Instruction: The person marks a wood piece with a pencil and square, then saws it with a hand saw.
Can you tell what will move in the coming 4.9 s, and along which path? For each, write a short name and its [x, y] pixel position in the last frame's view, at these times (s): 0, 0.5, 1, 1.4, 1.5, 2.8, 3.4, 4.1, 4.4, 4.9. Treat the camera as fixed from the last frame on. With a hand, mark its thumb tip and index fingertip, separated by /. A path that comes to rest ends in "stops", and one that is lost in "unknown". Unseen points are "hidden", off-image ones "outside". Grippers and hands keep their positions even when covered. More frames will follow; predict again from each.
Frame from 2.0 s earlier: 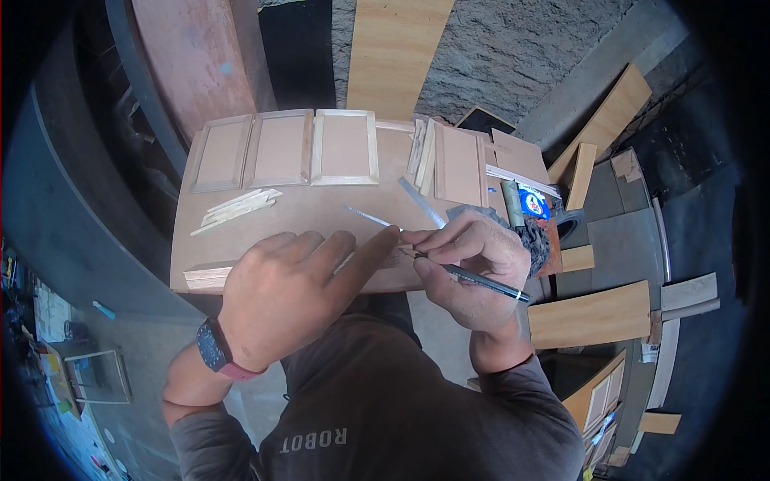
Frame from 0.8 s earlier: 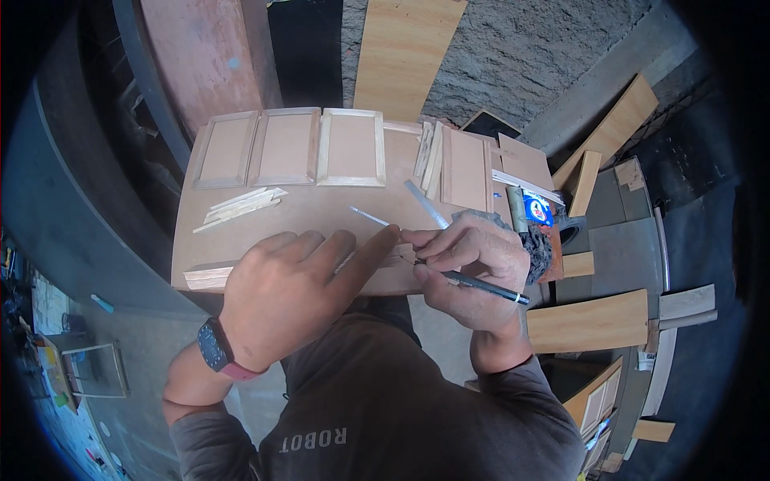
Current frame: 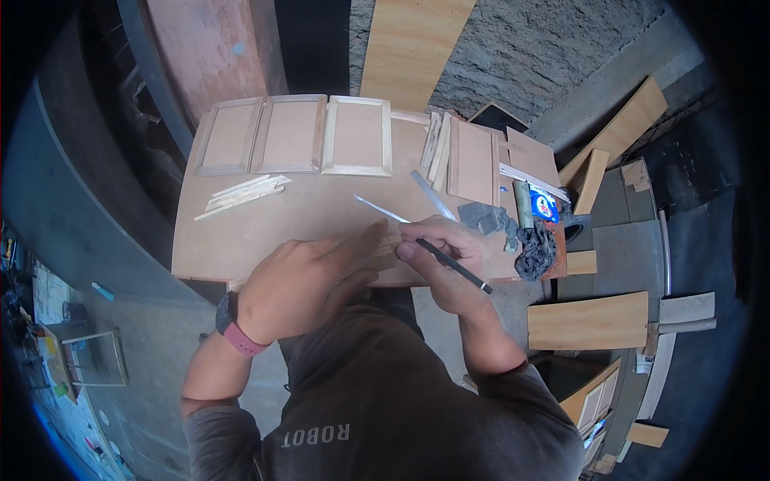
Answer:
black pencil: [449, 262] [456, 265] [468, 277] [452, 263] [459, 272] [448, 258] [460, 240] [407, 245] [398, 241] [398, 241]
longer wood strip: [383, 247] [389, 250] [393, 270] [367, 235] [367, 235] [383, 246] [345, 252] stops
shorter wood strip: hidden hidden hidden [304, 203] [264, 233] [264, 245] stops
left hand: [361, 282]/[379, 228] [360, 286]/[386, 227] [359, 294]/[388, 236] [313, 228]/[314, 192] [292, 227]/[293, 200] [324, 219]/[325, 206] [358, 258]/[366, 234] [361, 256]/[370, 239] stops
right hand: [404, 252]/[402, 233] [408, 256]/[409, 240] [427, 252]/[423, 235] [423, 235]/[424, 225] [434, 237]/[437, 225] [436, 232]/[433, 230] [453, 236]/[458, 231] [395, 237]/[397, 237] [383, 244]/[386, 241] [382, 242]/[386, 240]

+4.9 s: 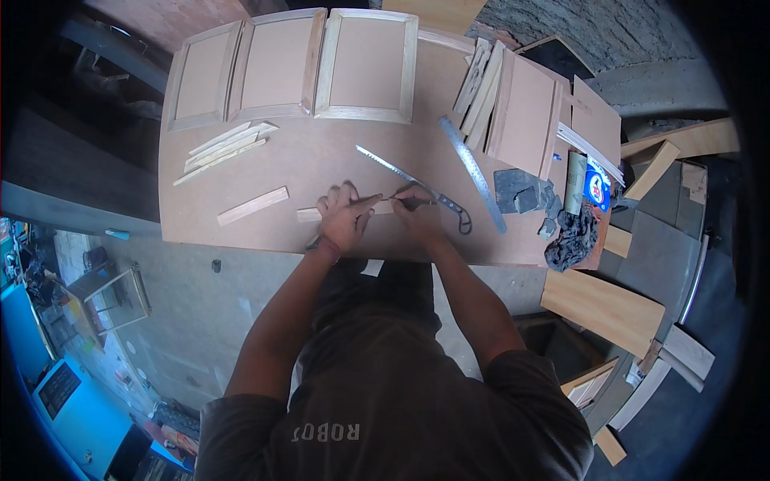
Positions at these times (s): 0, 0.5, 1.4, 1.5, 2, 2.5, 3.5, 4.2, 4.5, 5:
black pencil: [413, 201] [413, 201] [413, 203] [413, 202] [413, 203] [490, 215] hidden [412, 261] [400, 278] hidden
longer wood strip: [345, 210] [345, 211] [345, 211] [346, 210] [345, 211] [346, 210] [331, 207] [331, 197] [331, 204] [331, 204]
steel ruler: [475, 173] [475, 173] [475, 173] [475, 173] [475, 173] [471, 166] [466, 188] [389, 213] [378, 227] [371, 233]
left hand: [368, 214]/[379, 198] [367, 214]/[379, 197] [368, 214]/[380, 197] [368, 213]/[380, 197] [368, 214]/[380, 197] [366, 213]/[378, 197] [348, 213]/[354, 190] [353, 202]/[361, 182] [352, 208]/[361, 190] [360, 205]/[359, 180]
right hand: [393, 201]/[398, 198] [393, 203]/[398, 200] [393, 203]/[397, 201] [393, 203]/[397, 201] [394, 204]/[397, 201] [490, 208]/[494, 198] [473, 228]/[472, 225] [405, 249]/[406, 252] [388, 267]/[396, 266] [374, 282]/[385, 254]

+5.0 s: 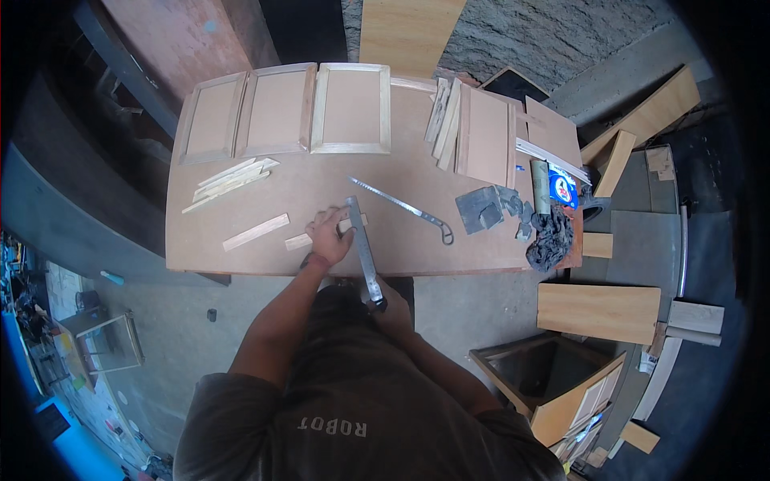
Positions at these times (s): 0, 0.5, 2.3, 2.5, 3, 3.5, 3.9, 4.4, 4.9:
black pencil: hidden hidden hidden hidden hidden hidden [410, 277] [381, 263] [381, 264]
right hand: [370, 302]/[378, 275] [372, 303]/[380, 276] [376, 302]/[382, 274] [376, 304]/[382, 274] [377, 304]/[383, 274] [377, 306]/[384, 276] [393, 265]/[402, 247] [365, 261]/[374, 238] [362, 265]/[373, 242]

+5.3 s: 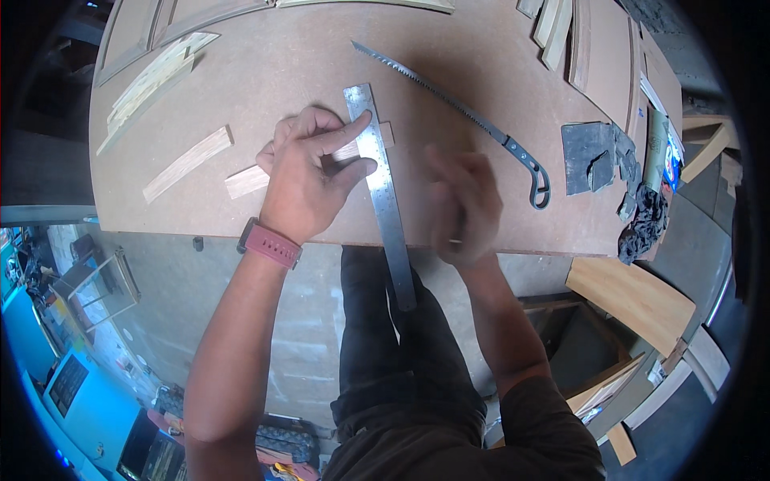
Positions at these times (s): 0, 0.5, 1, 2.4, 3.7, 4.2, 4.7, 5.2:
black pencil: [458, 224] [451, 135] [432, 140] [431, 140] [487, 260] [612, 208] [584, 204] [533, 198]
longer wood strip: [309, 160] [311, 160] [312, 160] [312, 160] [316, 156] [316, 161] [309, 160] [320, 141]
steel ruler: [384, 197] [383, 196] [382, 194] [383, 194] [457, 188] [595, 200] [626, 195] [616, 209]
narrow hand saw: [467, 113] [467, 113] [467, 113] [467, 113] [467, 113] [467, 113] [467, 113] [465, 135]
left hand: [368, 171]/[370, 126] [368, 173]/[371, 128] [369, 173]/[371, 128] [369, 173]/[372, 130] [354, 165]/[343, 91] [356, 167]/[368, 133] [347, 168]/[362, 134] [381, 146]/[389, 112]
right hand: [424, 187]/[430, 169] [416, 131]/[423, 123] [400, 141]/[406, 133] [402, 140]/[407, 136] [463, 220]/[469, 202] [600, 193]/[597, 185] [589, 188]/[617, 178] [507, 205]/[520, 202]

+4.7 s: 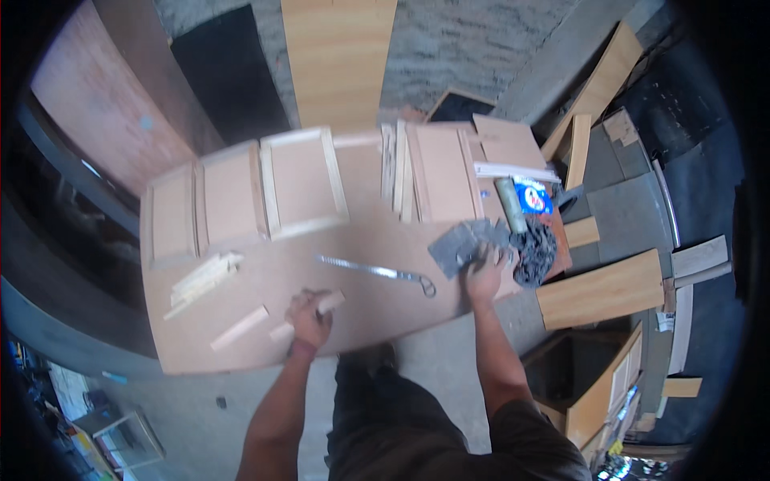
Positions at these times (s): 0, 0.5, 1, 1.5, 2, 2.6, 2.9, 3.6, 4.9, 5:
black pencil: [460, 278] [418, 294] [478, 278] hidden hidden hidden hidden [496, 237] stops
longer wood strip: [307, 315] [310, 303] [312, 301] [309, 307] [310, 305] [312, 303] stops
steel ruler: [493, 253] [481, 270] stops
narrow hand saw: [380, 271] [381, 275] [485, 263] [490, 248] [475, 253] [470, 283] [466, 288] [434, 299] [379, 308] [377, 314]
left hand: [329, 314]/[332, 294] [342, 297]/[341, 279] [345, 291]/[339, 276] [344, 300]/[339, 287] [344, 293]/[340, 280] [340, 297]/[329, 276] [249, 322]/[232, 309] [345, 297]/[334, 280] stops
right hand: [475, 262]/[491, 244] [421, 302]/[427, 296] [460, 295]/[469, 304] [474, 283]/[480, 284] [486, 265]/[496, 262] [450, 306]/[453, 319] [456, 330]/[461, 343] [437, 338]/[433, 344] [396, 334]/[397, 321] [393, 344]/[396, 327]

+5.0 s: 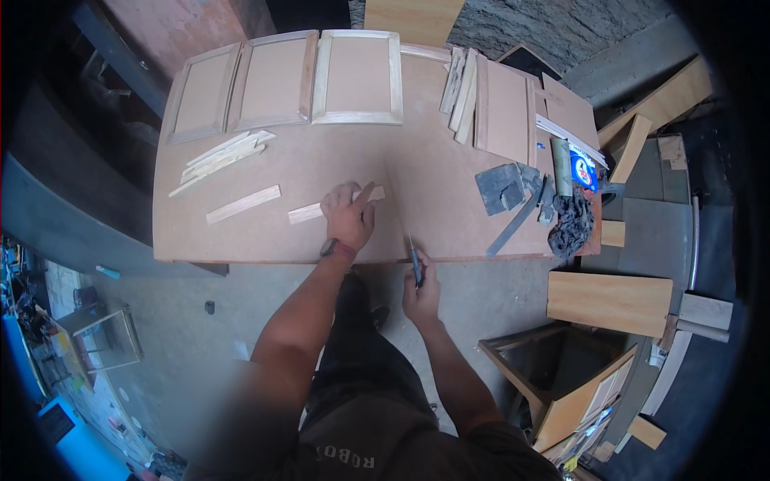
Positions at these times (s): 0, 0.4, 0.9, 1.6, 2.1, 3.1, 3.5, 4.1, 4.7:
narrow hand saw: [407, 231] [414, 221] [396, 225] [398, 234] [397, 234] [395, 229] [395, 238] [392, 227] [397, 252]
right hand: [414, 269]/[420, 252] [420, 278]/[428, 254] [405, 276]/[408, 257] [408, 285]/[411, 266] [405, 286]/[408, 267] [402, 280]/[405, 262] [401, 290]/[406, 273] [399, 284]/[402, 267] [403, 304]/[405, 286]

